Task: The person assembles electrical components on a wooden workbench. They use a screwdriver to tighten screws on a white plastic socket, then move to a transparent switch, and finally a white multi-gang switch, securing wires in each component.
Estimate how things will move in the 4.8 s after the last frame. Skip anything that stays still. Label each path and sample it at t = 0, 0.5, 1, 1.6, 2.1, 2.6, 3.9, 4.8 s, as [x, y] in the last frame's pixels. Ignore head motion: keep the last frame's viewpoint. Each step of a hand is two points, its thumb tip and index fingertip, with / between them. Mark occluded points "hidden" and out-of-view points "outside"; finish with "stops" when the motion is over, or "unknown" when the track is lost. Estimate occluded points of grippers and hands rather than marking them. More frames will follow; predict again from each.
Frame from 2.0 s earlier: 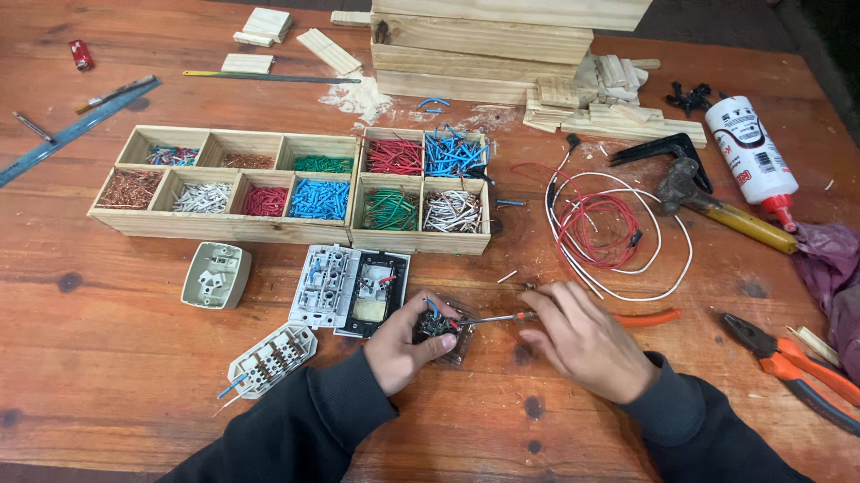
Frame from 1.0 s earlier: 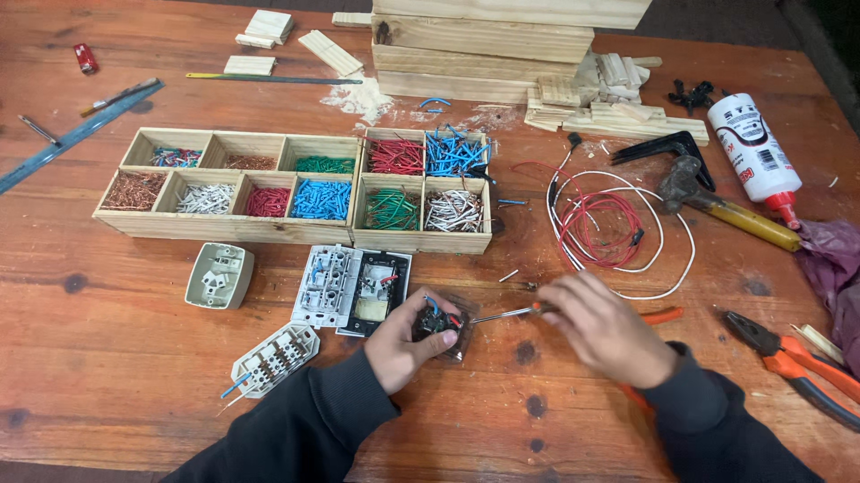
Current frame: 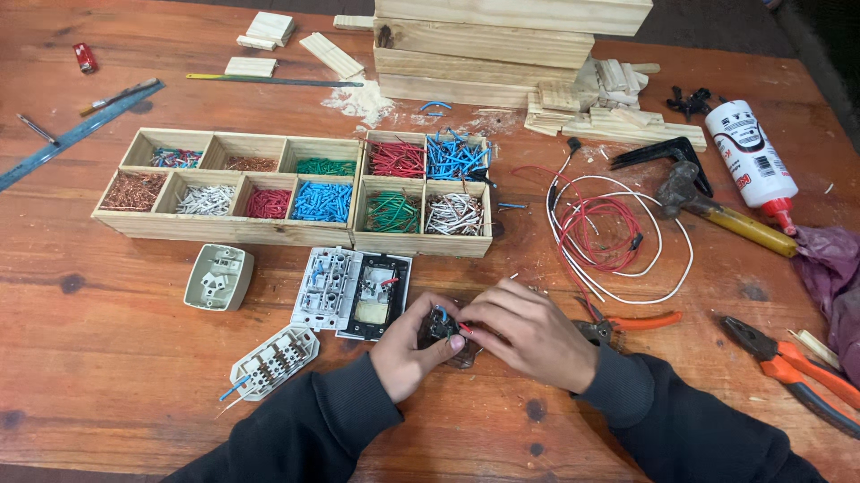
transparent switch: [447, 335] [448, 335] [447, 333] [441, 331] [449, 322] [460, 314] [530, 298] [528, 315]
orange-handled screwdriver: [503, 333] [490, 331] [490, 331] [490, 331] [490, 331] [507, 361] [505, 373] [465, 309]
short red wire piece: [465, 327] [485, 297] [425, 188] hidden hidden hidden hidden hidden
left hand: [463, 337]/[457, 319] [462, 337]/[458, 321] [457, 337]/[451, 322] [453, 335]/[448, 320] [452, 334]/[454, 309] [458, 328]/[458, 301] [501, 379]/[504, 375] [439, 316]/[454, 301]
right hand: [465, 332]/[460, 319] [482, 307]/[475, 298] [433, 195]/[431, 189] [410, 179]/[416, 171] [522, 336]/[510, 308] [517, 376]/[518, 340] [527, 341]/[537, 270] [534, 360]/[526, 279]

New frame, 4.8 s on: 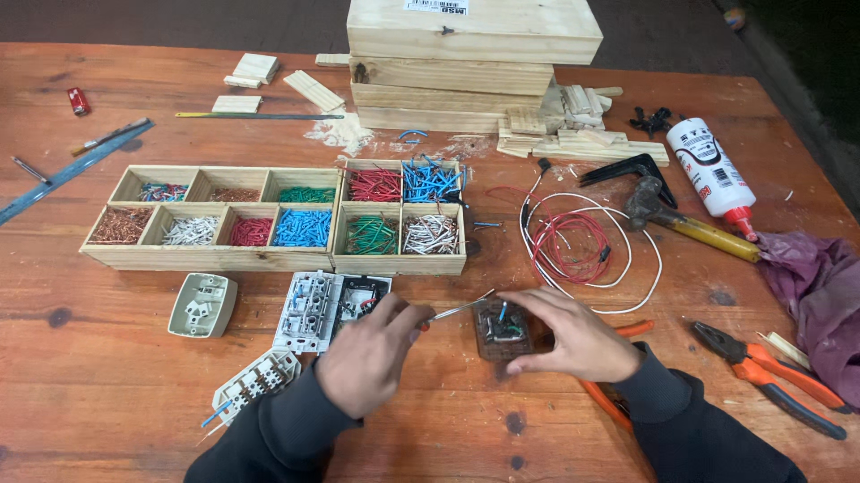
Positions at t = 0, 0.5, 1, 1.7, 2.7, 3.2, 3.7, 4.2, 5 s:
transparent switch: [503, 329] [495, 342] [490, 355] [487, 358] [488, 367] stops
orange-handled screwdriver: [426, 322] [416, 321] [413, 327] [410, 331] [414, 338] stops
left hand: [415, 334]/[430, 318] [417, 321]/[411, 312] [409, 313]/[411, 314] [408, 320]/[406, 329] [414, 332]/[409, 340] [414, 345]/[408, 333] [415, 334]/[410, 333] [412, 340]/[410, 329] [411, 348]/[409, 331]
right hand: [510, 373]/[499, 295] [506, 387]/[493, 305] [502, 403]/[487, 313] [503, 404]/[483, 317] [503, 413]/[478, 323] stops

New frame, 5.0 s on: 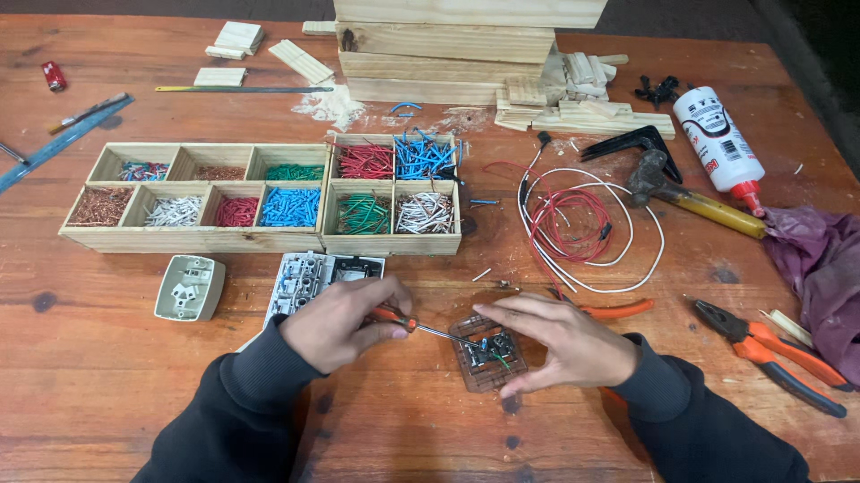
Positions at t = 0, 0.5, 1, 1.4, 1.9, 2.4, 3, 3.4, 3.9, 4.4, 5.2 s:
transparent switch: [488, 353] [485, 359] [486, 353] [487, 353] [486, 351] [487, 348] [486, 353] [487, 352] [488, 348] [496, 324] [488, 342]
orange-handled screwdriver: [413, 325] [412, 324] [412, 320] [413, 319] [411, 319] [410, 319] [413, 319] [409, 320] [412, 317] [423, 308] [420, 307]
left hand: [405, 332]/[404, 314] [412, 316]/[399, 323] [406, 327]/[405, 312] [414, 316]/[405, 315] [408, 327]/[406, 310] [405, 331]/[403, 313] [407, 325]/[409, 310] [406, 332]/[402, 312] [414, 328]/[410, 300] [421, 305]/[422, 303] [420, 302]/[418, 297]
right hand: [504, 397]/[477, 309] [503, 405]/[477, 312] [503, 397]/[476, 308] [504, 398]/[477, 309] [503, 397]/[476, 306] [504, 394]/[477, 306] [504, 396]/[475, 310] [505, 396]/[476, 308] [501, 393]/[478, 304] [504, 364]/[490, 287] [497, 381]/[479, 301]

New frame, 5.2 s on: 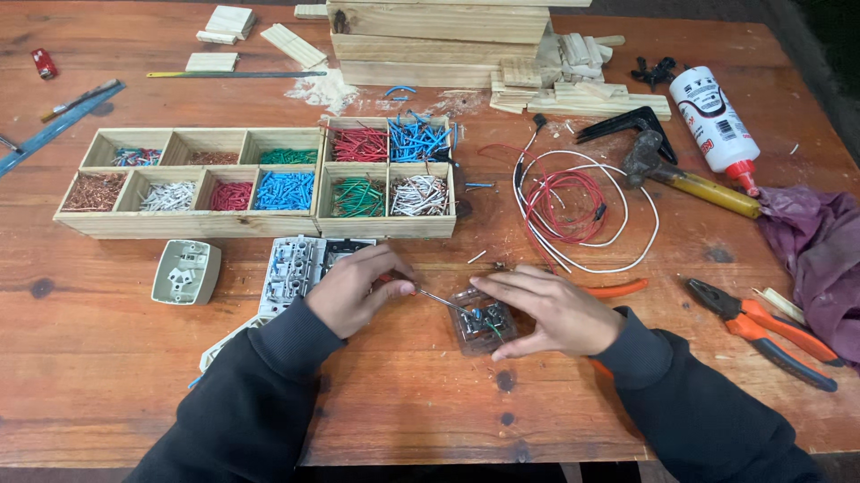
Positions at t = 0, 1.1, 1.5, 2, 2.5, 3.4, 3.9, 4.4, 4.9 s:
orange-handled screwdriver: [415, 288] [411, 293] [404, 303] [406, 305] [413, 287] [418, 292] [413, 309] stops
short blue wire piece: [477, 314] [477, 314] [477, 314] [457, 279] [466, 241] hidden hidden hidden hidden
left hand: [415, 284]/[413, 279] [409, 288]/[406, 284] [400, 298]/[399, 296] [404, 298]/[401, 299] [410, 292]/[407, 286] [407, 303]/[415, 282] [403, 318]/[404, 306] [398, 320]/[400, 306] [406, 324]/[401, 311]
right hand: [491, 360]/[474, 282] [495, 357]/[480, 284] [484, 357]/[476, 274] [472, 301]/[468, 297] [493, 268]/[488, 257] [421, 163]/[417, 156] [492, 363]/[478, 276] [488, 347]/[484, 270] [485, 352]/[483, 271]

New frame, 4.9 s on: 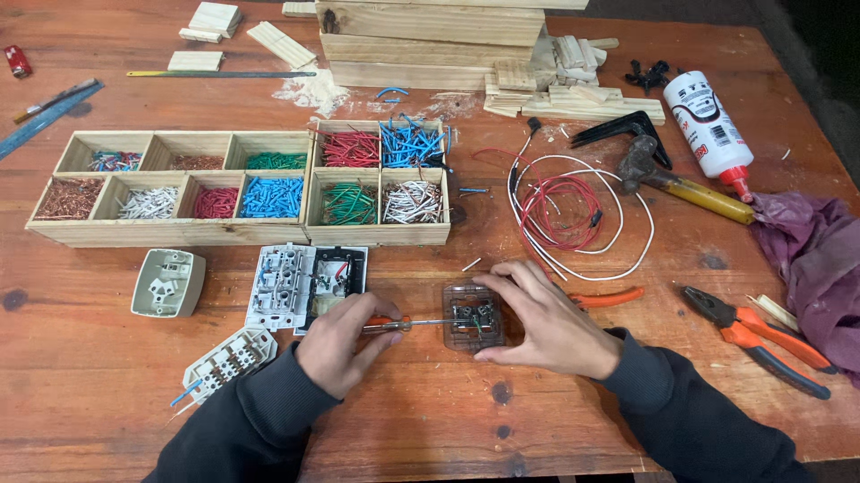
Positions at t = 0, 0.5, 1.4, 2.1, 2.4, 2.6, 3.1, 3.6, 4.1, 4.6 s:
left hand: [397, 334]/[392, 321] [400, 338]/[398, 322] [403, 327]/[396, 321] [403, 321]/[399, 315] [402, 314]/[392, 331] [406, 315]/[401, 309] [403, 310]/[399, 311] [405, 318]/[402, 309] stops

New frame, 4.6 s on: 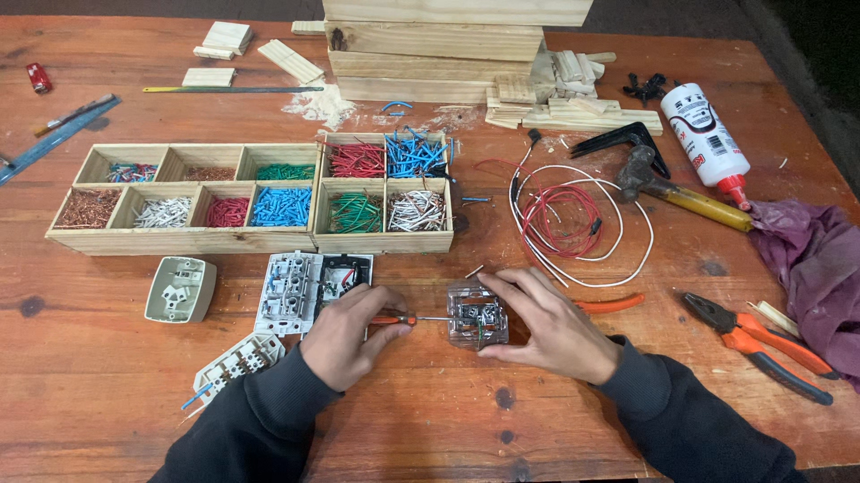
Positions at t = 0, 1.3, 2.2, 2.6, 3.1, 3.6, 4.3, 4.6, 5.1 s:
transparent switch: [477, 315] [475, 318] [472, 325] [470, 328] [470, 328] [470, 328] [470, 328] [468, 329] [457, 329]
orange-handled screwdriver: [410, 319] [411, 327] [400, 314] [414, 327] [412, 323] [405, 335] [391, 324] [398, 321] [399, 325]
short green wire piece: [480, 330] [480, 330] [480, 330] [478, 325] [477, 319] [371, 233] hidden hidden hidden
left hand: [406, 324]/[404, 312] [415, 326]/[404, 326] [406, 317]/[397, 321] [417, 327]/[415, 325] [411, 328]/[400, 333] [403, 337]/[406, 328] [390, 327]/[394, 313] [396, 328]/[401, 298] [393, 338]/[404, 301]
right hand: [479, 353]/[476, 277] [477, 355]/[473, 278] [478, 370]/[474, 295] [480, 330]/[472, 328] [481, 323]/[486, 310] [392, 237]/[394, 232] [419, 263]/[415, 255] [481, 344]/[471, 302] [465, 349]/[464, 310]

